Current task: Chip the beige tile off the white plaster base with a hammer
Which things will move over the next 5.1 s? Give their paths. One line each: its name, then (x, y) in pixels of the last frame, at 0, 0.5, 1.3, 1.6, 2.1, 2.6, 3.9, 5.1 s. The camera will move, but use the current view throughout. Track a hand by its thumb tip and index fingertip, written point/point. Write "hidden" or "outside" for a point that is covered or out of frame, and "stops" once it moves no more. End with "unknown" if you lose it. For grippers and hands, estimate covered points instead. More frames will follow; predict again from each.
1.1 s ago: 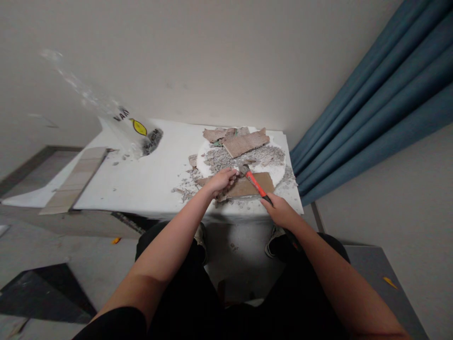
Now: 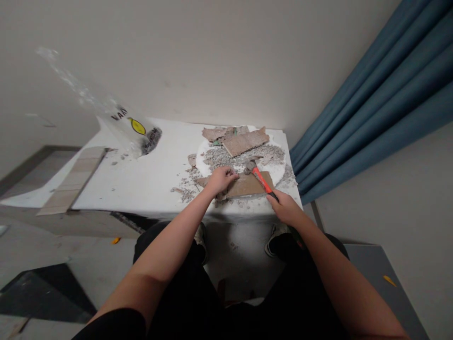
left hand: (238, 176)/(234, 178) (238, 176)/(235, 179) (239, 177)/(234, 180) (238, 178)/(234, 181) (238, 178)/(233, 182) (237, 179)/(231, 177) (223, 155)/(227, 158) (237, 177)/(234, 177)

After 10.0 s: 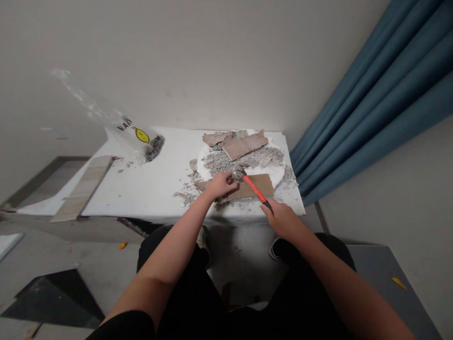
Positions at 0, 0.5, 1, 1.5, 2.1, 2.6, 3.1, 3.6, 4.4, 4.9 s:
claw hammer with red and black handle: (256, 191) (252, 191) (262, 186) (264, 186) (264, 186) (264, 186) (264, 185) (266, 181) (260, 188) (259, 190)

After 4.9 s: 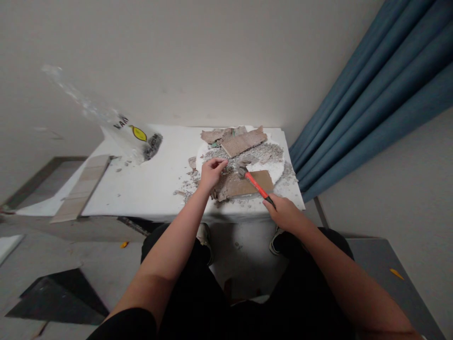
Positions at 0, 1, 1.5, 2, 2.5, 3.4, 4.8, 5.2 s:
claw hammer with red and black handle: (258, 187) (265, 183) (264, 183) (263, 181) (260, 184) (259, 188) (289, 175) (284, 178)
left hand: (228, 162)/(227, 164) (245, 176)/(243, 175) (245, 176)/(243, 176) (245, 178)/(240, 167) (245, 178)/(239, 167) (227, 174)/(226, 160) (201, 182)/(197, 181) (239, 174)/(238, 173)
right hand: (265, 201)/(268, 206) (269, 197)/(271, 201) (269, 197)/(271, 202) (269, 198)/(271, 204) (268, 199)/(270, 204) (265, 201)/(267, 206) (285, 171)/(285, 177) (274, 181)/(281, 184)

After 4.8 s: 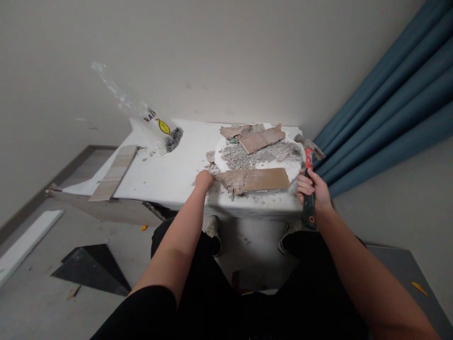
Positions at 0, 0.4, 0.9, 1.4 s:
claw hammer with red and black handle: (309, 173) (303, 175) (296, 177) (297, 178)
left hand: (218, 175)/(214, 173) (256, 169)/(254, 168) (260, 172)/(257, 173) (261, 172)/(258, 172)
right hand: (305, 168)/(305, 174) (293, 177)/(299, 181) (288, 183)/(290, 185) (290, 183)/(293, 188)

